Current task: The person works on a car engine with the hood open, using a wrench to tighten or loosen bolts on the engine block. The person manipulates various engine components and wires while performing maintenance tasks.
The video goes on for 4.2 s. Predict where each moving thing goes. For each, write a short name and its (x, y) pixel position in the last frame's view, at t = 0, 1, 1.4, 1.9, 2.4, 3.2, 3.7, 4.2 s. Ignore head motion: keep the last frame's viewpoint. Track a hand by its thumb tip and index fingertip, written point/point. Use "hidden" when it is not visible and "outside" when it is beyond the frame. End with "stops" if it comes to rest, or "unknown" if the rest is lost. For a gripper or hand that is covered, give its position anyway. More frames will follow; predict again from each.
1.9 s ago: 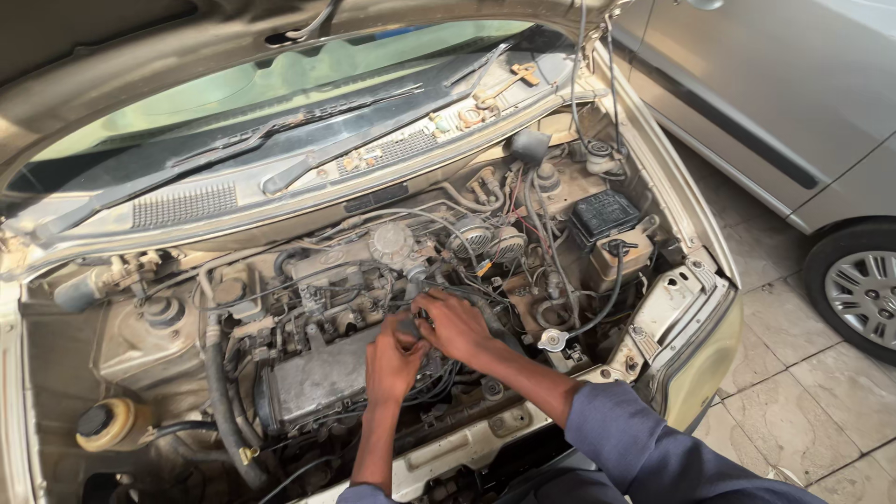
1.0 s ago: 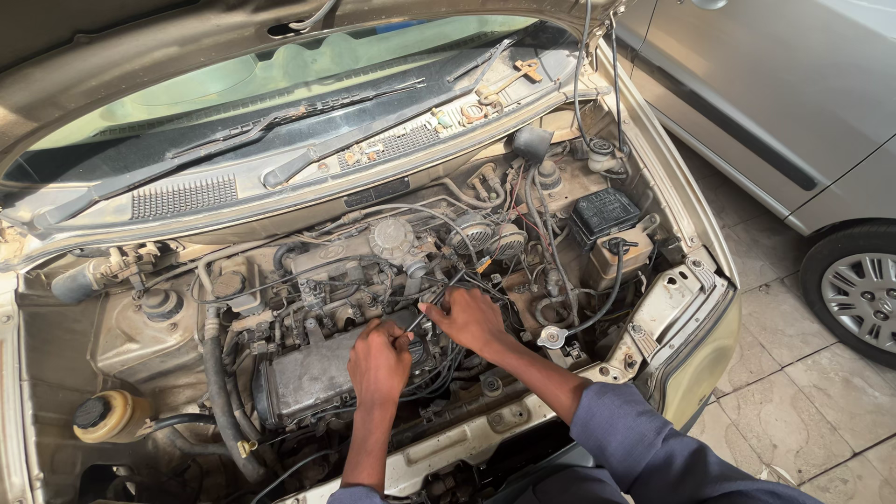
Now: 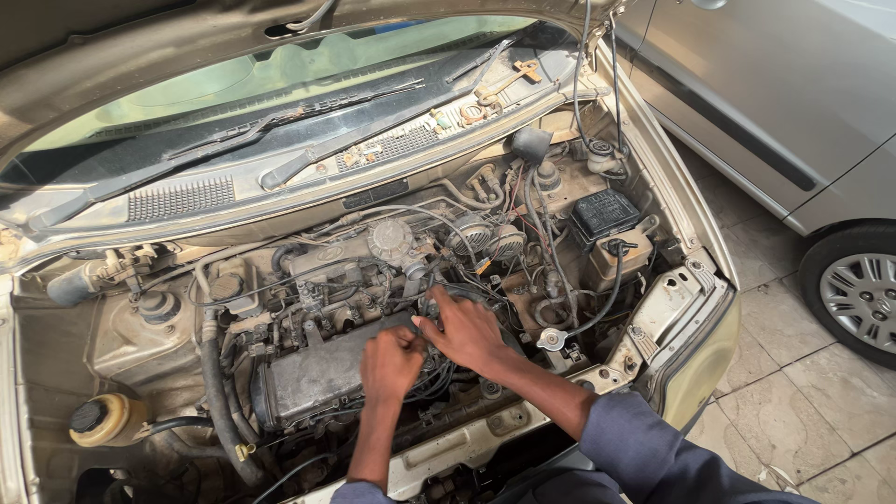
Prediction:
metal T-handle socket wrench: (421, 328) (425, 323) (415, 319) (418, 321) (427, 311) (420, 299) (421, 315) (417, 303)
left hand: (417, 345)/(420, 351) (422, 335)/(410, 324) (412, 331)/(402, 318) (414, 330)/(407, 330) (433, 334)/(425, 336) (412, 328)/(401, 297) (411, 326)/(400, 325) (420, 324)/(401, 303)
right hand: (422, 324)/(437, 298) (430, 303)/(455, 308) (429, 323)/(421, 314) (422, 312)/(444, 289) (426, 315)/(434, 311) (449, 306)/(437, 295) (438, 306)/(438, 275) (452, 308)/(430, 286)

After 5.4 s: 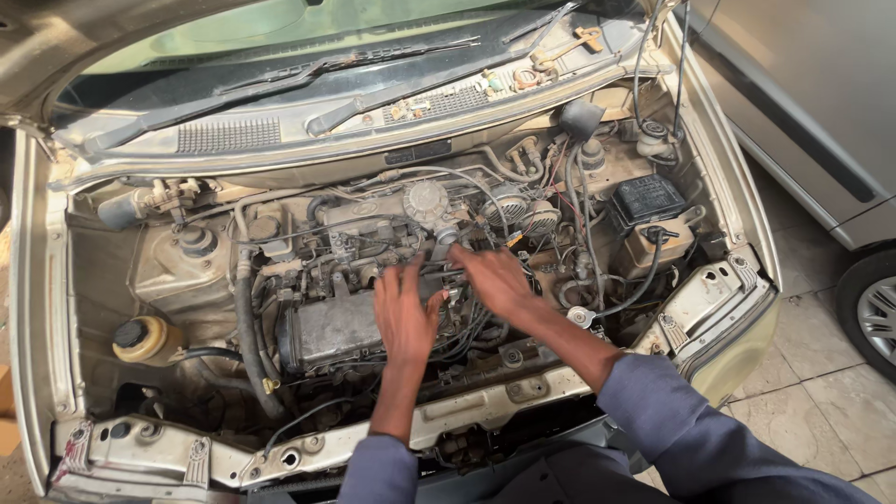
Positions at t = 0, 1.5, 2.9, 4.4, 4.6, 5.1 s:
metal T-handle socket wrench: (440, 274) (460, 284) (456, 279) (453, 287) (450, 280) (448, 280)
left hand: (444, 293)/(417, 259) (470, 302)/(453, 284) (457, 300)/(452, 302) (445, 303)/(433, 308) (455, 299)/(449, 307) (437, 290)/(433, 286)
right hand: (474, 272)/(454, 256) (465, 269)/(474, 270) (456, 287)/(484, 297) (474, 288)/(459, 254) (457, 280)/(471, 270) (481, 273)/(449, 265)

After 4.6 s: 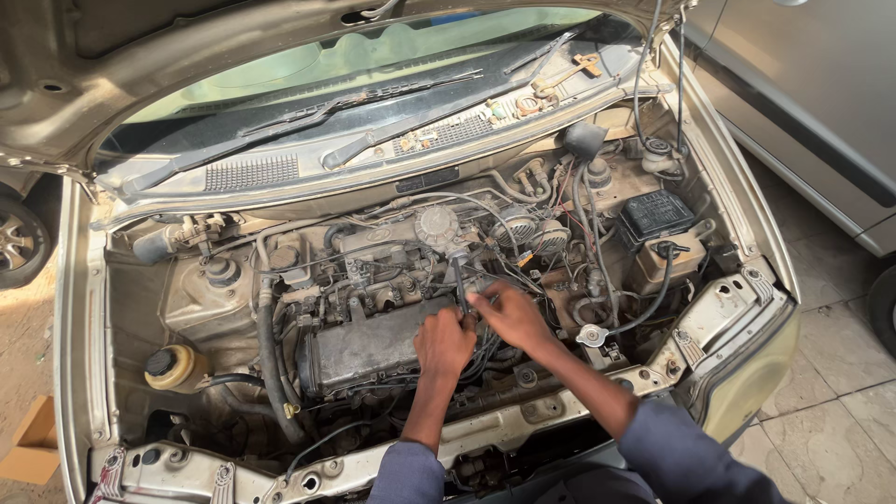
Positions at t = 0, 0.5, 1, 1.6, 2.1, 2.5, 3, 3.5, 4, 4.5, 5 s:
left hand: (469, 319)/(463, 327) (451, 311)/(447, 307) (474, 319)/(467, 323) (458, 309)/(448, 313) (466, 310)/(464, 310) (451, 311)/(447, 307) (465, 312)/(450, 287) (470, 312)/(468, 319) (449, 299)/(448, 299) (466, 311)/(449, 288) (459, 309)/(453, 313)
right hand: (470, 300)/(484, 290) (494, 293)/(462, 286) (467, 306)/(477, 305) (489, 302)/(483, 273) (464, 298)/(468, 297) (482, 295)/(474, 269) (470, 300)/(471, 295) (466, 299)/(485, 308) (477, 296)/(474, 280) (471, 293)/(464, 262) (479, 293)/(472, 269)

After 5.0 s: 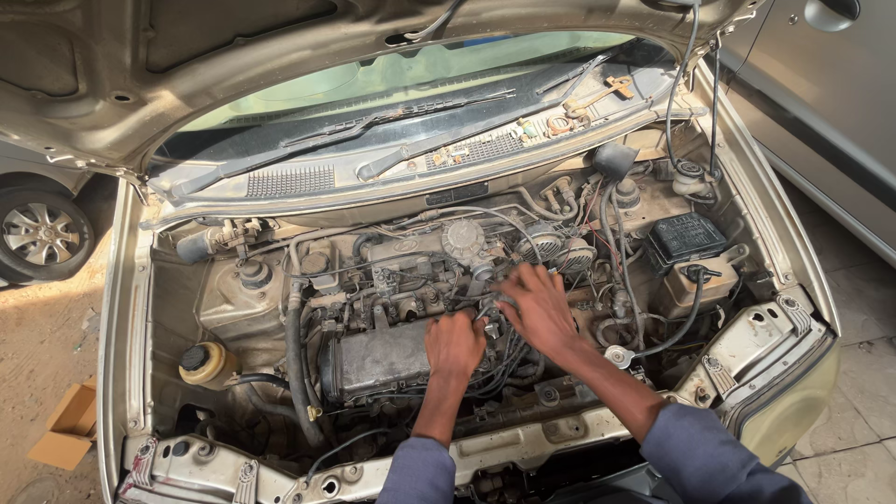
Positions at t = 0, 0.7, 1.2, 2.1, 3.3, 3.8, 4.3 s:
left hand: (481, 323)/(475, 327) (479, 318)/(464, 285) (473, 321)/(467, 309) (474, 318)/(465, 312) (483, 319)/(471, 300) (496, 333)/(489, 333) (478, 319)/(473, 317)
right hand: (502, 308)/(496, 284) (481, 331)/(489, 294) (517, 308)/(486, 298) (500, 308)/(488, 286) (510, 308)/(492, 285) (494, 308)/(493, 298) (501, 308)/(499, 290)

